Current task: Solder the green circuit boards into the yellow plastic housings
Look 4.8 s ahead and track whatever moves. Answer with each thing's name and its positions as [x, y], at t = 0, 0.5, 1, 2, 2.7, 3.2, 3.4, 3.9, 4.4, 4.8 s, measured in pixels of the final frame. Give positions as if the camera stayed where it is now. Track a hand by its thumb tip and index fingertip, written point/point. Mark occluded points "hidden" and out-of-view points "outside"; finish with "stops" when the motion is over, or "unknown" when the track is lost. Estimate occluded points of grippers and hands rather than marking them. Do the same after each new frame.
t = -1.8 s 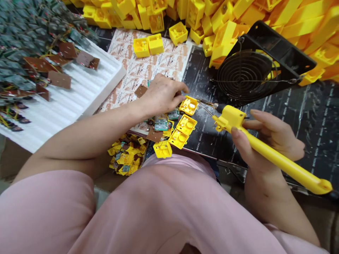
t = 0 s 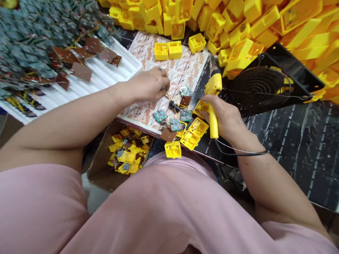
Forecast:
yellow soldering gun: [213, 104] [223, 110] [243, 105] [216, 88] [214, 95] [281, 145] [284, 138] [248, 143] [250, 142] [240, 142]
yellow plastic housing: [201, 109] [208, 115] [207, 117] stops
yellow plastic housing: [197, 43] [197, 43] [207, 63] [202, 95] [199, 101] stops
left hand: [164, 93]/[169, 92] [170, 79]/[172, 68] [211, 74]/[208, 58] [177, 94]/[181, 83] [181, 91]/[183, 94] [184, 97]/[187, 99] [185, 98]/[186, 100] [188, 98]/[186, 100] stops
right hand: [200, 112]/[200, 102] [208, 117]/[207, 105] [220, 115]/[222, 102] [200, 102]/[202, 85] [197, 107]/[199, 90] [253, 134]/[275, 105] [286, 135]/[282, 110] [226, 131]/[239, 121] [227, 130]/[240, 118] [214, 131]/[228, 134]

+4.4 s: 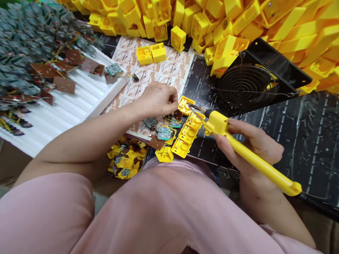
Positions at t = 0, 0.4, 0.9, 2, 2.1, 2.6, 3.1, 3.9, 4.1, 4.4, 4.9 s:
yellow soldering gun: [237, 145] [227, 146] [227, 146] [238, 147] [242, 144] [224, 140] [242, 148] [285, 163] [287, 172] [271, 172] [272, 168]
yellow plastic housing: [195, 121] [195, 121] [195, 121] [195, 121] [195, 121] [195, 121] [195, 121] [198, 119] [189, 119] hidden hidden
yellow plastic housing: [186, 106] [186, 106] [186, 106] [186, 106] [186, 106] [186, 106] [186, 106] [185, 104] [177, 104] hidden hidden
yellow plastic housing: [188, 134] [188, 134] [188, 134] [188, 134] [188, 134] [188, 134] [188, 134] [190, 137] [181, 136] hidden hidden
yellow plastic housing: [181, 147] [181, 147] [181, 147] [181, 147] [181, 147] [181, 147] [181, 147] [183, 149] [174, 147] hidden hidden
yellow plastic housing: [144, 55] [144, 55] [144, 55] [144, 55] [144, 55] [144, 55] [144, 55] [144, 55] [144, 55] [144, 55] [153, 50]
yellow plastic housing: [158, 52] [158, 52] [158, 52] [158, 52] [158, 52] [158, 52] [158, 52] [158, 52] [158, 52] [158, 52] [165, 55]
left hand: [173, 104]/[173, 105] [175, 104]/[175, 104] [174, 103]/[173, 103] [174, 102]/[174, 102] [175, 99]/[176, 100] [178, 99]/[179, 100] [178, 99]/[179, 101] [189, 148]/[204, 124] [179, 152]/[192, 131] [123, 169]/[135, 159] [171, 54]/[161, 49]
right hand: [214, 133]/[224, 121] [201, 135]/[214, 139] [201, 134]/[215, 137] [214, 134]/[227, 128] [214, 132]/[233, 116] [203, 129]/[213, 132] [218, 136]/[230, 128] [254, 141]/[285, 130] [260, 162]/[298, 149] [236, 147]/[269, 145] [249, 147]/[273, 138]

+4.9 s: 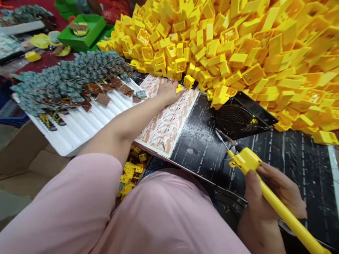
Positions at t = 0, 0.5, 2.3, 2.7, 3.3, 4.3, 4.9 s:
yellow soldering gun: [262, 187] [225, 171] [191, 149] [204, 148] [216, 139] [223, 165] [242, 179]
yellow plastic housing: [171, 85] [179, 143] [182, 145] [188, 145] stops
yellow plastic housing: [179, 89] [193, 150] hidden [198, 150] [201, 152] stops
green circuit board with wires: [140, 94] [140, 94] [146, 92] hidden hidden [152, 119] [152, 119]
brown wired circuit board: hidden hidden hidden hidden [191, 132] [202, 149] [173, 149]
left hand: [183, 89]/[176, 84] [182, 158]/[188, 133] [152, 95]/[153, 96] unknown
right hand: [243, 166]/[260, 160] [203, 164]/[206, 159] [182, 153]/[182, 142] [180, 151]/[193, 139] [192, 133]/[205, 123] [199, 152]/[212, 151] [216, 173]/[225, 170]

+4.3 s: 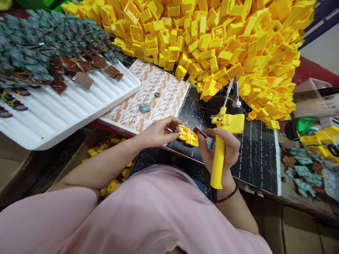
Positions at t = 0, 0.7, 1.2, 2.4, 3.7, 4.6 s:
yellow soldering gun: [221, 141] [230, 154] hidden [228, 159] [232, 159] [225, 164]
brown wired circuit board: [200, 133] [174, 133] hidden hidden hidden hidden
left hand: [179, 133]/[181, 125] [183, 116]/[184, 122] [147, 127]/[147, 129] [175, 126]/[174, 127] [178, 128]/[174, 129] [174, 132]/[172, 134]
right hand: [198, 135]/[214, 129] [209, 153]/[218, 148] unknown

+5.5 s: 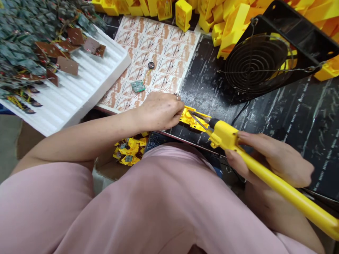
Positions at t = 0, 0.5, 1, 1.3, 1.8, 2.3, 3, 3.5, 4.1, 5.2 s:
yellow soldering gun: [252, 164] [248, 164] [256, 148] [219, 121] [206, 100] [250, 151] [235, 149] [230, 150] [250, 150] [230, 149]
yellow plastic housing: [188, 115] [188, 115] [188, 115] [188, 115] [184, 121] [182, 124] stops
yellow plastic housing: [201, 122] [201, 122] [201, 122] [201, 122] [189, 104] [187, 107] stops
green circuit board with wires: [138, 86] [138, 86] [138, 86] [135, 75] [143, 92] hidden hidden hidden hidden hidden
left hand: [176, 113]/[174, 115] [176, 113]/[174, 116] [178, 111]/[177, 113] [145, 73]/[140, 79] [152, 91]/[153, 93] [164, 102]/[169, 102] [182, 99]/[181, 99] [183, 97]/[181, 99] [180, 98]/[182, 101] [177, 106]/[175, 109]
right hand: [220, 150]/[230, 137] [219, 147]/[225, 131] [225, 139]/[249, 119] [203, 131]/[203, 115] [187, 111]/[191, 91] [224, 141]/[256, 108] [213, 134]/[224, 135] [209, 135]/[218, 141] [226, 134]/[253, 120] [205, 144]/[214, 146]

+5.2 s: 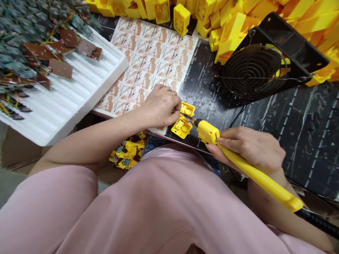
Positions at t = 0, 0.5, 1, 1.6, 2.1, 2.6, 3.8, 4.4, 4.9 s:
yellow soldering gun: [230, 154] [254, 155] [333, 187] outside [332, 173] [251, 134] [222, 124] [207, 121] [214, 121]
yellow plastic housing: [182, 128] [182, 128] [154, 136] hidden hidden hidden hidden hidden hidden
yellow plastic housing: hidden hidden hidden hidden [174, 90] [181, 119] stops
yellow plastic housing: hidden hidden hidden hidden [190, 78] [189, 95] [204, 123] [196, 124] [201, 125]
yellow plastic housing: hidden hidden hidden hidden hidden [161, 99] [158, 111] [162, 115] [169, 113]
left hand: [177, 110]/[175, 113] [175, 111]/[174, 111] [160, 144]/[161, 135] [216, 61]/[238, 42] [171, 97]/[183, 86] [159, 110]/[166, 96] [161, 121]/[167, 100] [158, 118]/[175, 104] [98, 58]/[114, 45]
right hand: [206, 149]/[215, 151] [227, 140]/[243, 132] [337, 166]/outside outside [324, 161]/outside [224, 123]/[227, 102] [200, 131]/[206, 118] [190, 129]/[190, 113] [195, 126]/[198, 109]

